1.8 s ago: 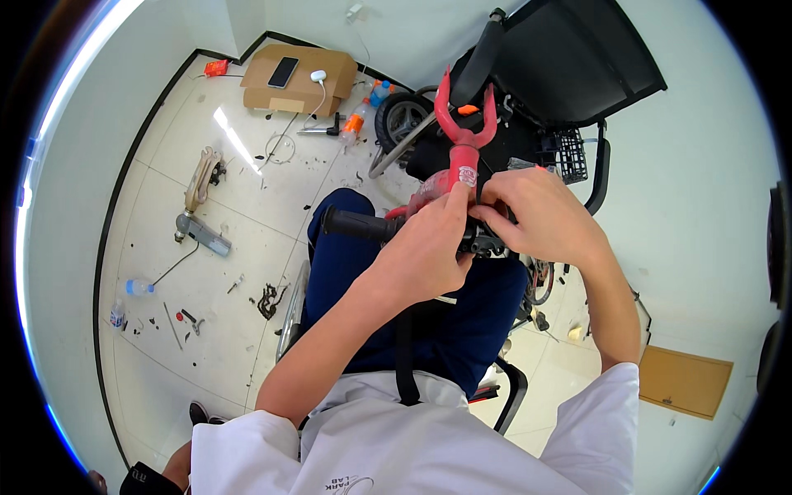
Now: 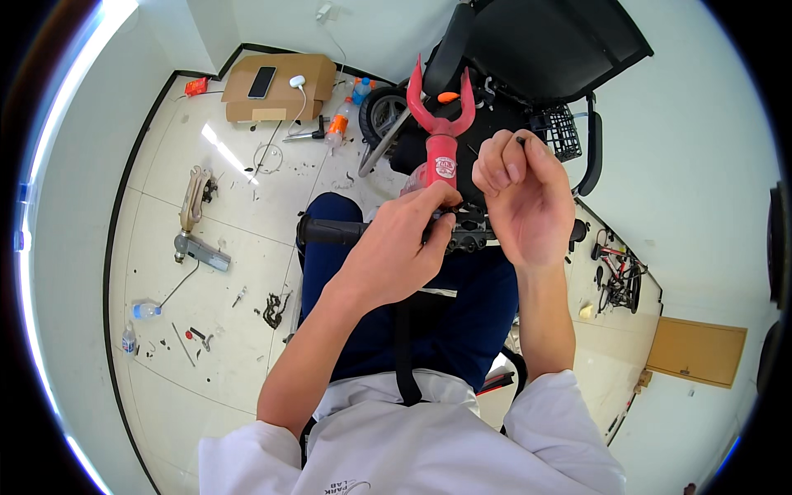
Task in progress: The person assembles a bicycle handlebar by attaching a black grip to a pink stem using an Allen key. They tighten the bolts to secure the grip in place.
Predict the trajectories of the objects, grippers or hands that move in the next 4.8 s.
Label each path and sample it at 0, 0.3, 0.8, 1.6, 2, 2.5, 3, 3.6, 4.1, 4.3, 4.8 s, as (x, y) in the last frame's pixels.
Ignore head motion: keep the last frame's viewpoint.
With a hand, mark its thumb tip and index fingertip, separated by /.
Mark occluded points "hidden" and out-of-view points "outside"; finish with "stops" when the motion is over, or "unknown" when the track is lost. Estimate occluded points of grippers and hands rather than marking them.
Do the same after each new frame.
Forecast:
black handlebar: (445, 233) (449, 233) (455, 240) (453, 238) (455, 238) (452, 236) (454, 233) (449, 233) (441, 226) (440, 223) (466, 229)
black stem faceplate: (464, 239) (464, 237) (467, 244) (461, 243) (463, 240) (458, 239) (462, 235) (454, 235) (443, 222) (453, 216) (468, 231)
black Allen key: (521, 141) (508, 157) (480, 186) (501, 173) (485, 188) (488, 161) (490, 177) (467, 201) hidden hidden hidden
left hand: (447, 218)/(457, 199) (449, 218)/(452, 205) (459, 217)/(457, 212) (455, 215)/(457, 207) (460, 213)/(461, 200) (457, 210)/(449, 203) (452, 213)/(449, 204) (442, 204)/(442, 191) (460, 236)/(454, 197) (458, 236)/(451, 204) (459, 251)/(457, 212)
right hand: (535, 137)/(524, 177) (521, 158)/(505, 194) (490, 179)/(478, 194) (511, 158)/(473, 145) (495, 169)/(474, 162) (494, 167)/(476, 139) (512, 157)/(491, 129) (467, 210)/(469, 197) (465, 214)/(462, 200) (483, 202)/(478, 190) (557, 200)/(554, 199)

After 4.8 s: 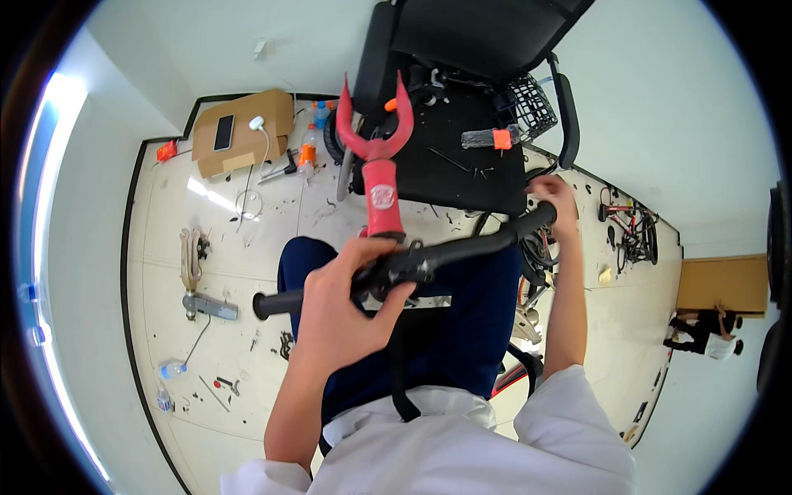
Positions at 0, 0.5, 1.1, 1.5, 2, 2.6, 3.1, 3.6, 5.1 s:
pink bicycle frame with fork and stem: (381, 194) (384, 191) (384, 195) (382, 189) (377, 186) (379, 183) (377, 186) (361, 173) (354, 185)
black handlebar: (408, 265) (413, 274) (401, 253) (405, 239) (393, 219) (383, 219) (366, 209) (358, 197) (388, 218)
black stem faceplate: (411, 266) (410, 283) (384, 249) (358, 218) (332, 211) (325, 213) (312, 209) (309, 206) (319, 215)
left hand: (407, 288)/(393, 250) (405, 297)/(394, 257) (392, 268)/(379, 233) (350, 231)/(361, 222) (310, 215)/(341, 211) (307, 216)/(332, 215) (287, 215)/(320, 209) (289, 211)/(322, 207) (304, 222)/(322, 213)
right hand: (534, 183)/(533, 182) (511, 166)/(514, 169) (416, 285)/(398, 284) (379, 280)/(396, 254) (371, 283)/(388, 246) (371, 278)/(380, 244) (369, 277)/(382, 242) (349, 269)/(363, 228) (446, 249)/(421, 231)

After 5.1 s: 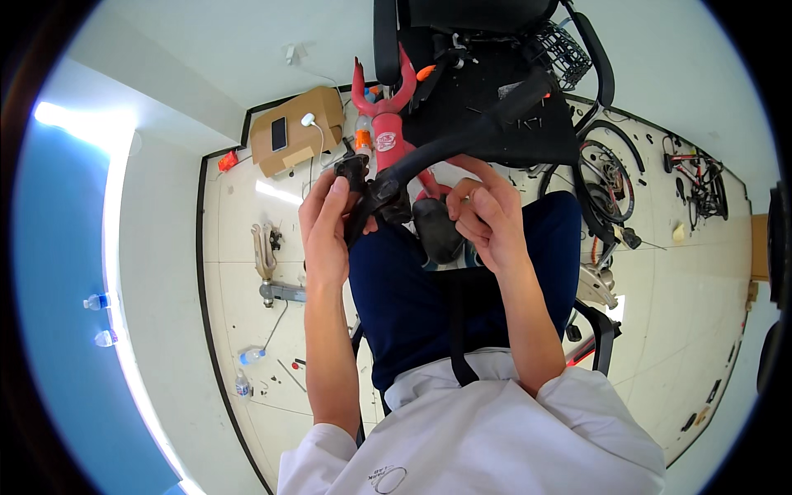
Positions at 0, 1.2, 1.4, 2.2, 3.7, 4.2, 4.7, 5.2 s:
black handlebar: (415, 161) (593, 215) (666, 178) (533, 226) hidden hidden hidden hidden
black stem faceplate: (353, 170) (340, 177) (341, 181) (318, 179) (311, 183) (384, 262) (505, 161) (524, 141)
black Allen key: (471, 196) (646, 207) (660, 209) hidden hidden hidden hidden hidden
left hand: (337, 175)/(358, 169) (342, 183)/(345, 168) (348, 189)/(347, 169) (304, 185)/(329, 176) (300, 186)/(325, 176) (400, 265)/(380, 252) (389, 252)/(370, 238) (372, 243)/(356, 234)
right hand: (473, 181)/(449, 169) (670, 155)/(657, 161) (701, 170)/(688, 166) (536, 247)/(539, 246) (569, 182)/(571, 183) (467, 228)/(460, 228) (513, 154)/(509, 164) (513, 133)/(518, 134)

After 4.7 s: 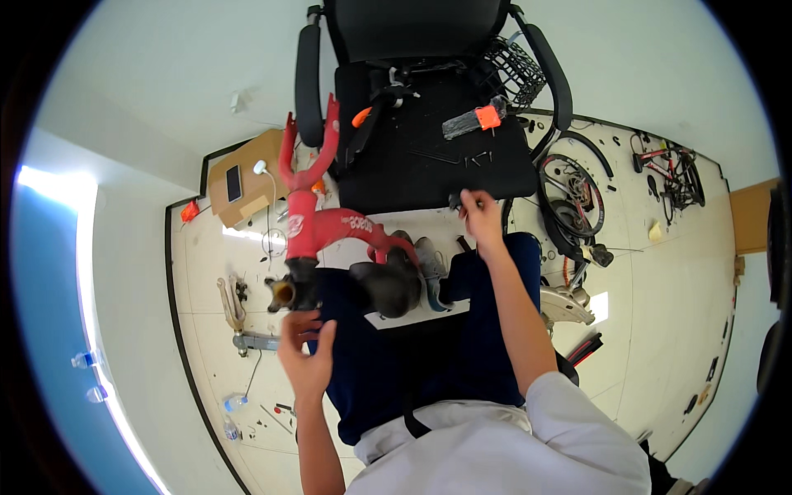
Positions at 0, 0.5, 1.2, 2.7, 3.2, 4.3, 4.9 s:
black stem faceplate: (457, 200) (478, 173) (463, 159) stops
black Allen key: hidden hidden (385, 274) (347, 285) (438, 204) hidden hidden
larger black Allen key: (436, 157) (436, 157) (436, 157) (436, 157) (447, 162) (343, 297) (333, 300)
left hand: (333, 323)/(313, 310) (316, 314)/(299, 307) (297, 310)/(259, 273) (304, 274)/(275, 258) (326, 340)/(322, 331) (309, 311)/(307, 299) (317, 299)/(313, 287)
right hand: (463, 194)/(460, 205) (464, 168)/(471, 168) (385, 271)/(383, 269) (348, 290)/(350, 291) (434, 166)/(439, 168) (362, 296)/(359, 288) (347, 295)/(347, 293)

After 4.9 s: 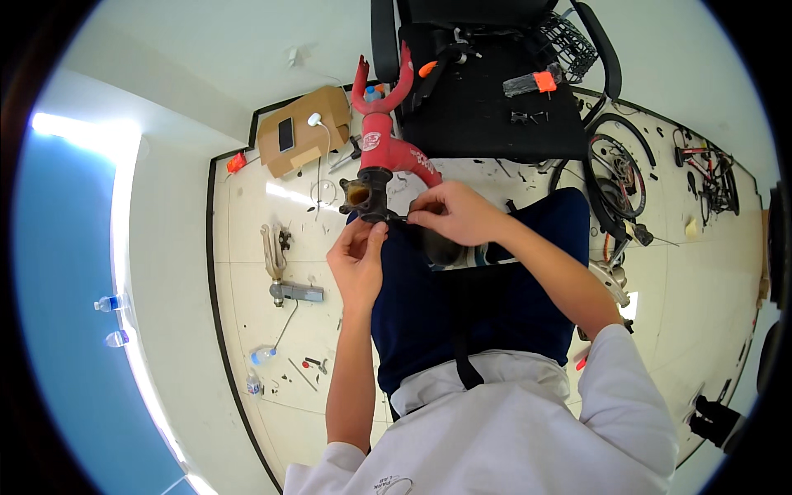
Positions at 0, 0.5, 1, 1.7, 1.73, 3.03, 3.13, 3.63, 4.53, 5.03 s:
larger black Allen key: (402, 218) (402, 213) (397, 215) (422, 216) (421, 216) (422, 221) (422, 217) (425, 217) (423, 217) (428, 222)
left hand: (380, 225)/(375, 214) (384, 224)/(379, 214) (403, 213)/(411, 207) (395, 212)/(403, 206) (395, 212)/(402, 206) (408, 209)/(416, 210) (408, 206)/(416, 208) stops
right hand: (413, 219)/(412, 219) (421, 219)/(419, 213) (420, 218)/(418, 210) (469, 213)/(464, 202) (470, 214)/(465, 202) (472, 217)/(467, 210) (471, 212)/(466, 204) (470, 209)/(468, 200) (471, 221)/(469, 218) (476, 213)/(471, 196)

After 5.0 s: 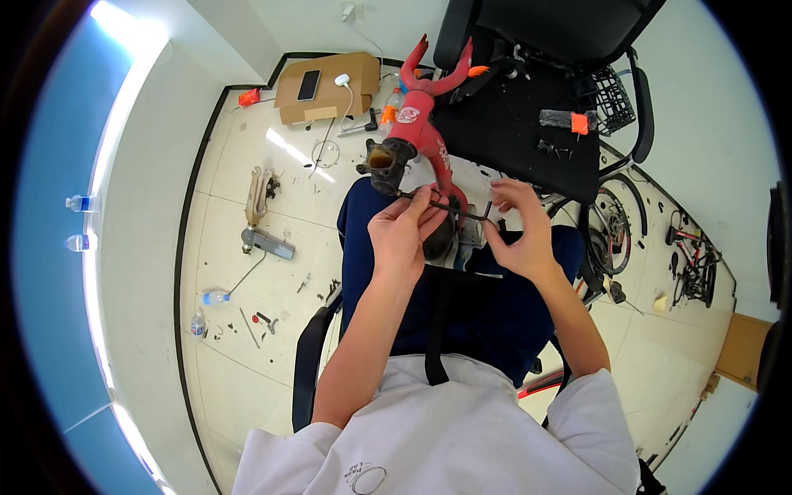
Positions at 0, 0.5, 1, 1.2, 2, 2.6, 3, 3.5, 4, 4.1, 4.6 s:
larger black Allen key: (457, 212) (452, 201) (446, 210) (446, 204) hidden hidden (428, 202) (441, 211) (448, 215) (445, 215) (457, 186)
left hand: (425, 187)/(434, 190) (420, 187)/(429, 182) (415, 191)/(424, 185) (418, 193)/(422, 192) (398, 193)/(404, 181) (364, 173)/(368, 179) (391, 187)/(400, 182) (401, 195)/(410, 187) (401, 194)/(409, 186) (397, 196)/(404, 189) (386, 207)/(392, 196)
right hand: (488, 219)/(490, 202) (484, 228)/(481, 224) (480, 226)/(475, 216) (487, 222)/(478, 212) (457, 221)/(455, 210) (434, 210)/(428, 208) (464, 230)/(452, 209) (464, 230)/(456, 213) (484, 229)/(478, 218) (481, 226)/(475, 217) (443, 182)/(430, 201)

